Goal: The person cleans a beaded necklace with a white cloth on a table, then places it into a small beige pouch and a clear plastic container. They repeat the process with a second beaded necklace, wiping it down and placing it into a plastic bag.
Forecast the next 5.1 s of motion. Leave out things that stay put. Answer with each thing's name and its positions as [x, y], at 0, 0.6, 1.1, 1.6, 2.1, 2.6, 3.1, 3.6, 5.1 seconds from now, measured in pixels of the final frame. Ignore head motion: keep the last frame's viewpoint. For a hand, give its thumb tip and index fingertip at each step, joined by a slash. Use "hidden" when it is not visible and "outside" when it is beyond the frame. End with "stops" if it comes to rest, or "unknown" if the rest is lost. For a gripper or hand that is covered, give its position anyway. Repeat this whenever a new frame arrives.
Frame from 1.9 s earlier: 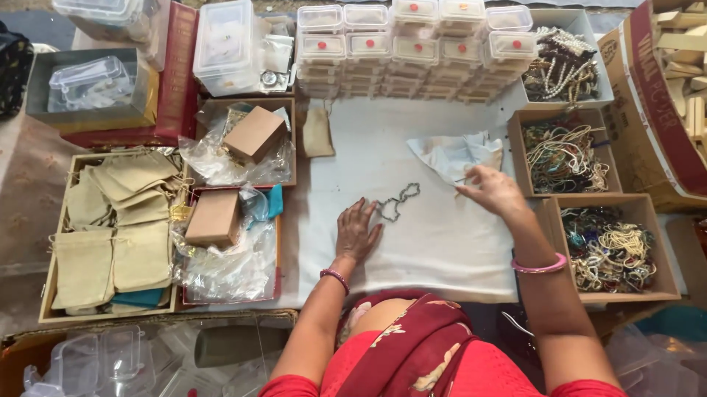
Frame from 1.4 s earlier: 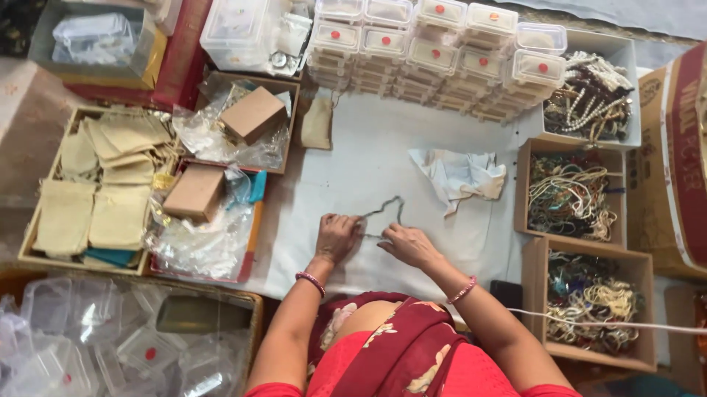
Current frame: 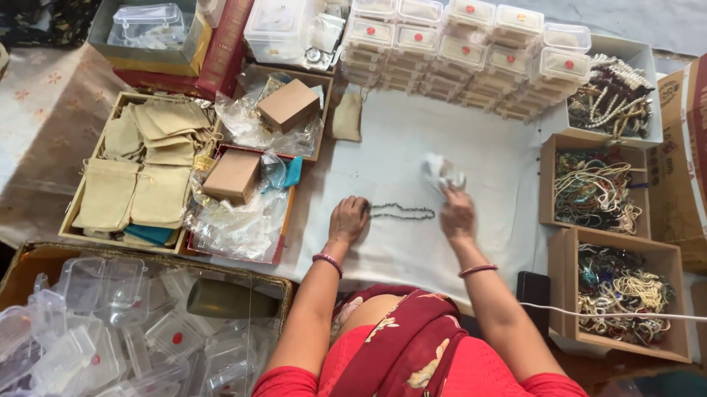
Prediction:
dark beaded necklace: [400, 212] [404, 209] [392, 214] [419, 209] [402, 211] [401, 208] [421, 205] stops
white cloth: [443, 175] [438, 193] [402, 197] [378, 195] [439, 171] [431, 186] [387, 199] [378, 190] [380, 187]
right hand: [450, 201]/[441, 184] [447, 213]/[434, 198] [428, 217]/[409, 201] [401, 224]/[388, 206] [450, 201]/[441, 180] [447, 214]/[430, 196] [411, 222]/[394, 209] [414, 216]/[400, 200] [401, 214]/[387, 199]

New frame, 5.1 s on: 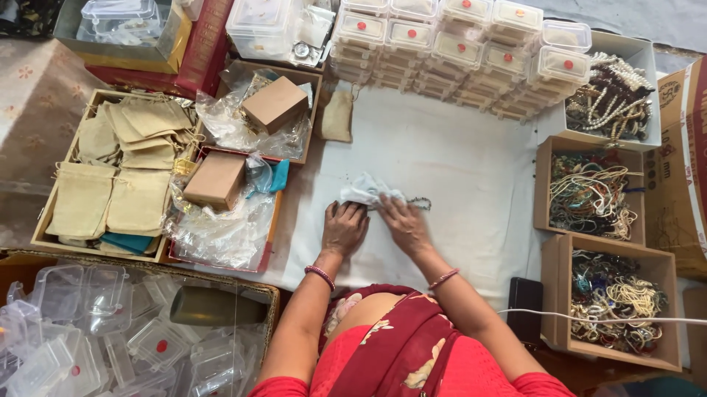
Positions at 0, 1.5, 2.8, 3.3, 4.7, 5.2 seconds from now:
dark beaded necklace: [415, 203] [382, 203] [413, 201] [399, 202] [404, 201] [394, 200]
white cloth: [370, 191] [384, 189] [368, 189] [430, 180] [463, 177] [422, 186]
right hand: [393, 218]/[377, 202] [406, 217]/[391, 203] [395, 218]/[378, 203] [440, 206]/[431, 190] [468, 213]/[463, 191] [439, 214]/[424, 195]

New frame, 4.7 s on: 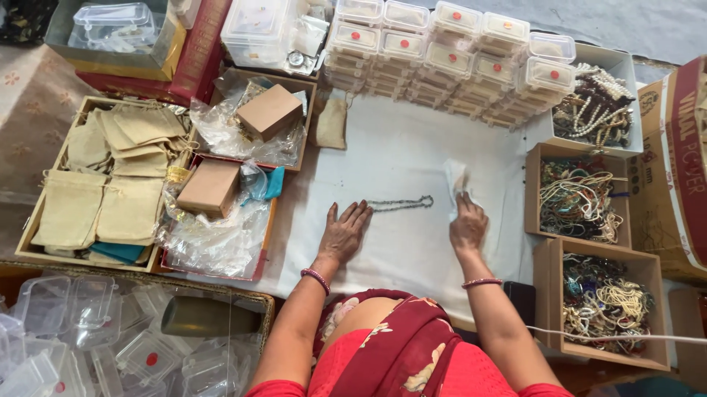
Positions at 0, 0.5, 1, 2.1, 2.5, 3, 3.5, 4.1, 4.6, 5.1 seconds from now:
dark beaded necklace: [399, 204] [389, 203] [409, 200] [396, 202] [411, 201] [398, 205] [383, 207] [397, 209] stops
white cloth: [456, 182] [417, 190] [365, 191] [427, 185] [375, 190] [433, 179] [406, 191] [447, 191] [449, 212] [449, 212]
left hand: [357, 226]/[369, 207] [358, 226]/[368, 206] [361, 226]/[364, 211] [360, 228]/[369, 207] [361, 227]/[364, 210] [359, 229]/[367, 209] [359, 227]/[365, 208] [315, 226]/[309, 212] [234, 233]/[238, 228] [249, 233]/[231, 214]
right hand: [462, 217]/[457, 195] [433, 218]/[419, 199] [382, 217]/[367, 202] [435, 212]/[426, 192] [385, 221]/[366, 202] [442, 209]/[434, 189] [423, 211]/[416, 193] [455, 222]/[458, 203] [349, 217]/[338, 210] [286, 220]/[273, 216]

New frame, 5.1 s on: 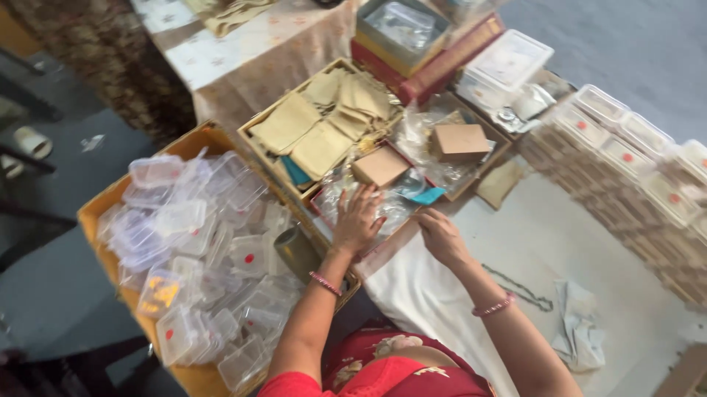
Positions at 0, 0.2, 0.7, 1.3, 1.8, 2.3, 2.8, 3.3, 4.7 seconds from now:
white cloth: [578, 325] [578, 325] [578, 325] [578, 325] [578, 325] [593, 298] [517, 252] [604, 309] [599, 329]
small clear plastic bag: hidden hidden [383, 211] [400, 217] [458, 275] [460, 227] [480, 225] [475, 238] [440, 204]
left hand: [385, 217]/[383, 194] [383, 218]/[377, 192] [382, 226]/[381, 192] [393, 229]/[380, 198] [460, 283]/[462, 249] [462, 240]/[467, 236] [476, 256]/[478, 228] [478, 255]/[483, 240] [446, 218]/[444, 203]
right hand: [421, 227]/[413, 217] [415, 223]/[403, 213] [385, 221]/[381, 209] [412, 223]/[413, 220] [476, 281]/[475, 283] [553, 312]/[568, 298] [492, 280]/[490, 258] [575, 324]/[586, 311] [523, 305]/[535, 284]

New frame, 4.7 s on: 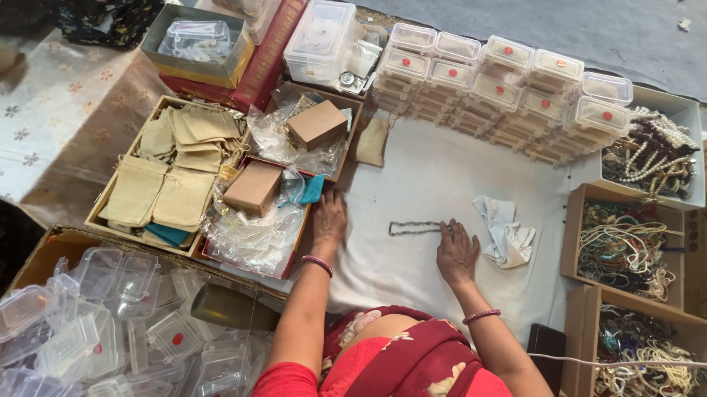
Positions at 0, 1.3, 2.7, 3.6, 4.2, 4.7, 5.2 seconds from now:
dark beaded necklace: [416, 228] [400, 217] [420, 227] [421, 229] [409, 223] stops
white cloth: [504, 232] [419, 209] [507, 238] stops
left hand: [347, 204]/[340, 191] [394, 231]/[394, 224] [417, 214]/[413, 219] [418, 233]/[415, 234] [402, 226]/[403, 209] [414, 230]/[411, 228] [406, 232]/[403, 224]
right hand: [444, 244]/[444, 222] [417, 235]/[416, 216] [415, 231]/[418, 223] [427, 227]/[428, 220] [416, 233]/[413, 223] [418, 225]/[418, 223] [420, 223]/[405, 216]

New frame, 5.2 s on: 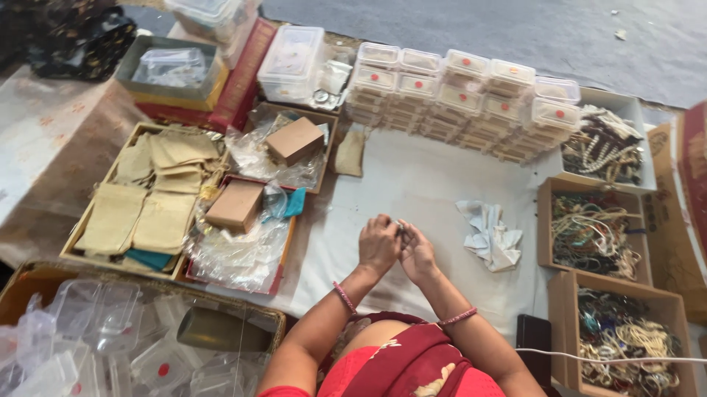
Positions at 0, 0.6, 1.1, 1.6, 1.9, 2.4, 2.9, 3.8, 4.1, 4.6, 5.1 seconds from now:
dark beaded necklace: [399, 228] [415, 249] [399, 244] [403, 242] [406, 245] [407, 243] [408, 227] [400, 235] [398, 233] [401, 237] [441, 247]
small clear plastic bag: hidden [330, 205] [375, 218] [396, 229] [397, 232] [401, 242] [401, 236] [400, 235] [402, 232] [403, 231] [443, 241]
left hand: [398, 234]/[395, 227] [338, 220]/[336, 205] [372, 221]/[370, 212] [397, 230]/[397, 224] [408, 236]/[405, 220] [411, 262]/[407, 224] [399, 237]/[401, 226] [405, 233]/[406, 219] [410, 235]/[406, 217] [403, 260]/[369, 205] [246, 190]/[234, 185]
right hand: [411, 226]/[396, 220] [430, 241]/[416, 239] [407, 236]/[400, 234] [404, 229]/[398, 226] [405, 232]/[400, 231] [405, 236]/[401, 234] [400, 229]/[399, 223] [407, 233]/[402, 228] [408, 239]/[405, 231] [421, 230]/[420, 224] [453, 235]/[457, 232]

